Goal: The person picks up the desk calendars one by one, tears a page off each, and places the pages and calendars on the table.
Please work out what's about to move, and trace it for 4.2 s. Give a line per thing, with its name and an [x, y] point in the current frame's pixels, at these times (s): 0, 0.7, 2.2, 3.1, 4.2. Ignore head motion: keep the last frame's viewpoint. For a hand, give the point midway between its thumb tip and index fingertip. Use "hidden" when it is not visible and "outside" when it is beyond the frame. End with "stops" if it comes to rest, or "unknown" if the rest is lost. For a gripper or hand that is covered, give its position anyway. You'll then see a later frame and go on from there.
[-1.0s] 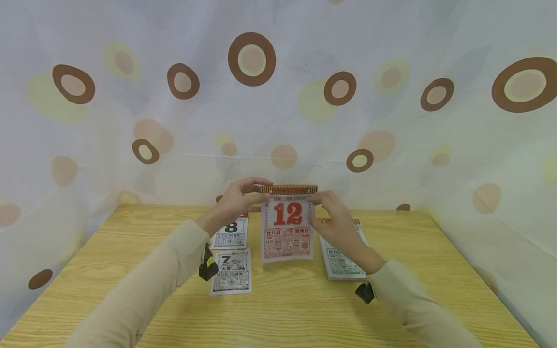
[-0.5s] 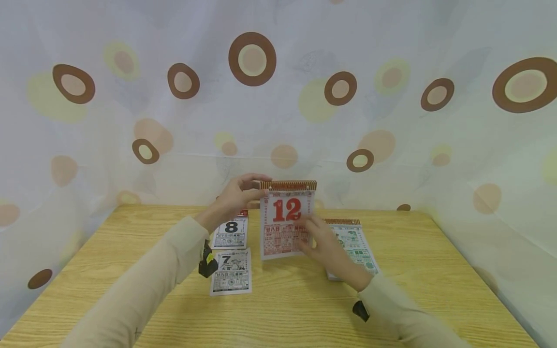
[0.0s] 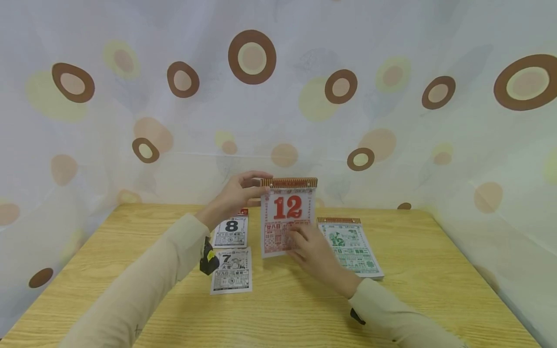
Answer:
red number 12 calendar page: [287, 221] [288, 221] [288, 217] [288, 216] [301, 213]
right hand: [292, 240] [289, 242] [295, 245] [310, 226] [327, 212]

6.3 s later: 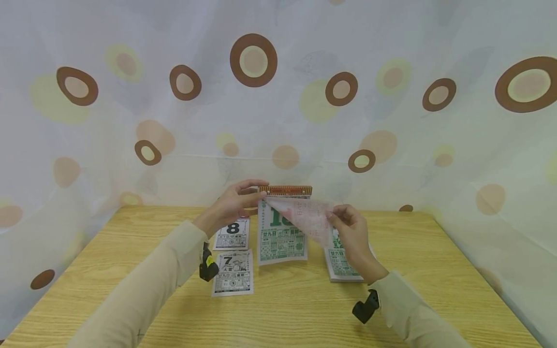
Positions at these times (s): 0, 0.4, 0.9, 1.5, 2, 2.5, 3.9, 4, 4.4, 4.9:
red number 12 calendar page: [305, 215] [307, 215] [307, 216] [314, 216] [315, 217] [315, 217] [316, 217] [316, 217] [318, 216] [320, 216]
right hand: [333, 210] [335, 212] [335, 212] [343, 210] [343, 208] [344, 209] [346, 209] [346, 208] [351, 207] [353, 206]

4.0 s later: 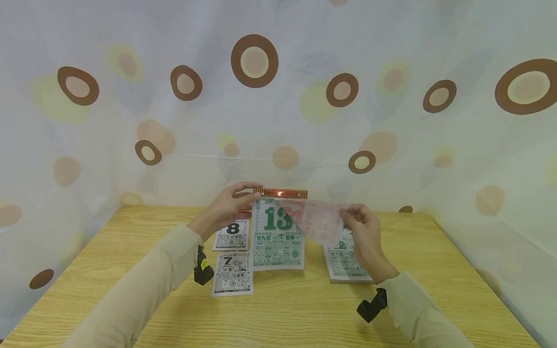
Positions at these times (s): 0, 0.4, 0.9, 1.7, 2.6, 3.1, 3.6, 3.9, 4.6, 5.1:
tear-off calendar with large date numerals: [278, 229] [276, 231] [279, 230] [269, 234] [269, 241] [271, 238] [256, 236] [261, 233] [276, 231] [283, 234]
red number 12 calendar page: [316, 217] [319, 217] [320, 216] [334, 207] [335, 201] [336, 201] [360, 194] [359, 195] [382, 199] [404, 206]
left hand: [268, 190] [267, 192] [267, 190] [259, 191] [262, 197] [261, 195] [248, 194] [253, 191] [267, 192] [272, 195]
right hand: [346, 209] [352, 208] [353, 207] [367, 205] [367, 191] [368, 193] [395, 197] [393, 197] [412, 202] [433, 207]

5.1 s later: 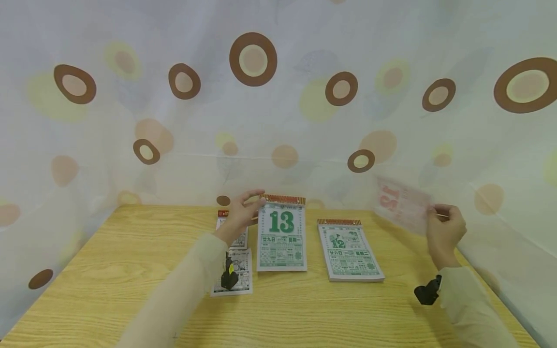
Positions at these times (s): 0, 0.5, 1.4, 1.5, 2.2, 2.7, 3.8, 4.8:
red number 12 calendar page: [403, 205] [409, 213] [388, 224] [389, 227] [388, 233] stops
left hand: [271, 194] [275, 198] [277, 205] [277, 207] [273, 213] [271, 216] [277, 225] [281, 217]
right hand: [432, 206] [433, 211] [413, 233] [411, 237] [402, 252] [397, 251] [391, 248] [378, 231]

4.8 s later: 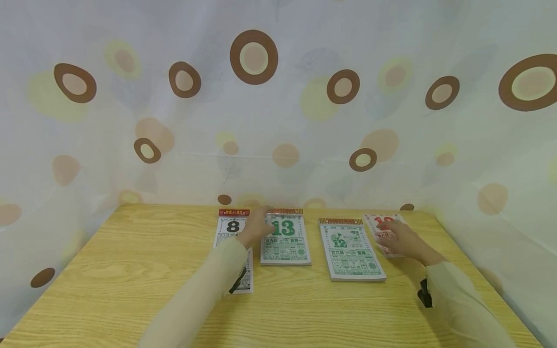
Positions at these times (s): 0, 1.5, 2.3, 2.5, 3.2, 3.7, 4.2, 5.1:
tear-off calendar with illustrated green 12: [351, 250] [351, 250] [351, 249] [352, 248] [354, 247] [355, 247] [354, 246] [343, 230]
left hand: [282, 216] [334, 240] [334, 237] [333, 235] [330, 225] [330, 218] [335, 212] [326, 197]
right hand: [379, 230] [359, 227] [362, 224] [364, 221] [370, 210] [371, 208] [372, 205] [368, 193]

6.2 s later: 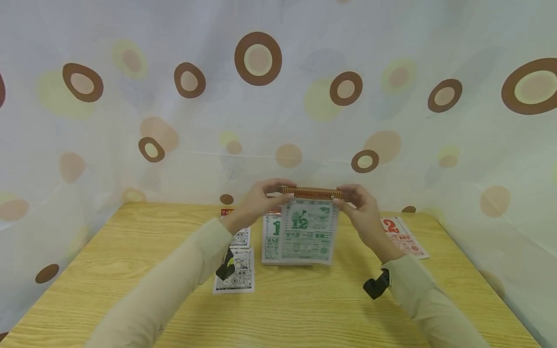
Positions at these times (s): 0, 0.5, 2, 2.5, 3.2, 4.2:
tear-off calendar with illustrated green 12: [309, 226] [303, 225] [295, 216] stops
left hand: [300, 191] [294, 190] [285, 180] stops
right hand: [339, 194] [335, 194] [305, 233] [298, 241] [298, 243] [301, 246]

